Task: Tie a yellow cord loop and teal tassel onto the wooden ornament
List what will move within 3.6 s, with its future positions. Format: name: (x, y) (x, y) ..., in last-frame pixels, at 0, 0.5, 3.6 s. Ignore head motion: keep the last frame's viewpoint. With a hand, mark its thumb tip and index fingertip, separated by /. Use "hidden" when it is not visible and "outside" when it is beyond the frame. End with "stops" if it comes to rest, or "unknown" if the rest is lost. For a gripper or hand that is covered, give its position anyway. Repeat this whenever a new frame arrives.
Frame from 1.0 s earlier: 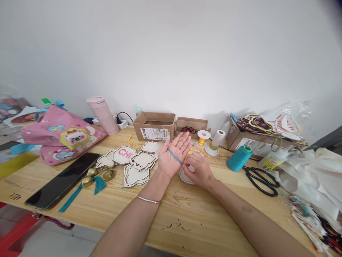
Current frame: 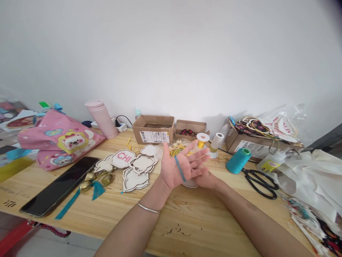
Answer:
teal thread bundle: (180, 168) (173, 159) (173, 162)
left hand: (164, 142)/(196, 139) (157, 139)/(178, 132) (155, 139)/(180, 129)

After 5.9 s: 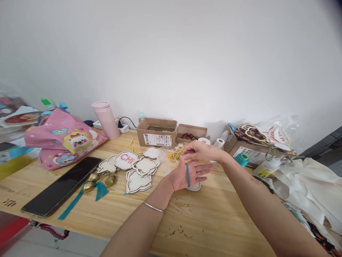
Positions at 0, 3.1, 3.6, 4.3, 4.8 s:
teal thread bundle: (188, 175) (193, 156) (193, 161) (184, 150) (192, 163)
left hand: (189, 156)/(208, 159) (195, 129)/(230, 144) (199, 136)/(227, 147) (181, 128)/(201, 136) (192, 137)/(220, 158)

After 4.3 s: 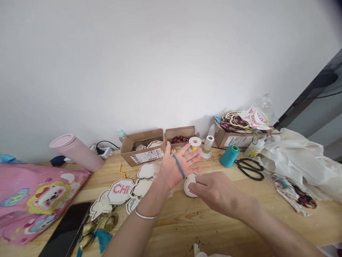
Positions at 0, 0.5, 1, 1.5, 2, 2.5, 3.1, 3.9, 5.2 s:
teal thread bundle: (180, 167) (191, 180) (170, 164) (165, 157) (188, 176) (170, 163) (182, 168) (175, 166) (189, 175)
left hand: (170, 143)/(192, 143) (184, 150)/(217, 164) (155, 137)/(186, 134) (150, 139)/(170, 133) (180, 150)/(213, 165) (149, 141)/(179, 132) (172, 146)/(198, 150) (155, 144)/(190, 138) (195, 158)/(202, 151)
right hand: (198, 185)/(197, 191) (188, 157)/(188, 159) (181, 163)/(179, 167) (179, 172)/(182, 176) (186, 154)/(185, 156) (179, 168)/(180, 171) (187, 162)/(187, 164) unknown

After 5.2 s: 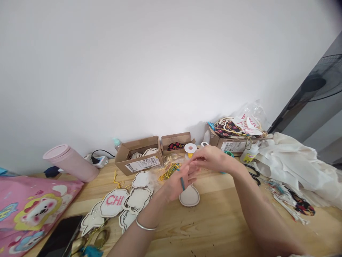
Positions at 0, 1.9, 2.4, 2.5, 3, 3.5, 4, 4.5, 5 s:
teal thread bundle: (183, 183) (197, 219) (153, 233) (150, 221) (160, 172) (174, 177) (169, 184) (155, 164) (177, 181)
left hand: (187, 166)/(195, 158) (217, 227)/(245, 218) (146, 208)/(203, 222) (159, 181)/(198, 174) (142, 145)/(170, 138) (162, 150)/(192, 155) (154, 152)/(196, 159) (141, 146)/(163, 138) (170, 155)/(204, 171)
right hand: (193, 162)/(192, 163) (264, 43)/(249, 58) (200, 106)/(195, 110) (180, 135)/(171, 134) (182, 194)/(179, 200) (175, 166)/(178, 170) (172, 166)/(172, 171) (169, 176)/(171, 180) (175, 165)/(176, 167)

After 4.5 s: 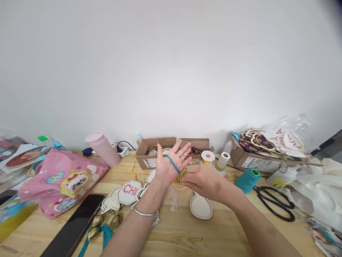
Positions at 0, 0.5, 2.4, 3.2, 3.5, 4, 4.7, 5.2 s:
teal thread bundle: (173, 164) (194, 187) (124, 178) (167, 163) (187, 175) (195, 194) (183, 171) (197, 199)
left hand: (162, 144)/(183, 140) (189, 158)/(225, 184) (117, 152)/(128, 135) (152, 140)/(174, 133) (177, 151)/(202, 152) (200, 166)/(233, 197) (173, 148)/(197, 150) (198, 167)/(237, 212)
right hand: (185, 180)/(186, 184) (193, 170)/(193, 172) unknown

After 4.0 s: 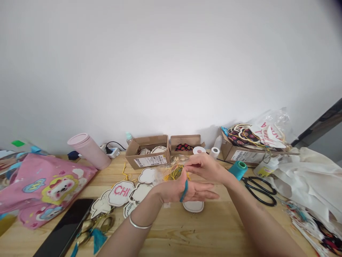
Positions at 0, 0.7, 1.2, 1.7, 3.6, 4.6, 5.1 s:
teal thread bundle: (185, 191) (173, 169) (187, 195) (167, 165) (184, 179) (188, 187) (183, 196)
left hand: (188, 164)/(220, 190) (162, 147)/(187, 147) (187, 164)/(224, 204) (151, 144)/(174, 138) (178, 155)/(202, 160) (196, 172)/(210, 172) (196, 183)/(220, 207)
right hand: (185, 168)/(186, 174) (180, 177)/(185, 181) (185, 172)/(187, 174) (178, 181)/(181, 183) (190, 178)/(192, 180) unknown

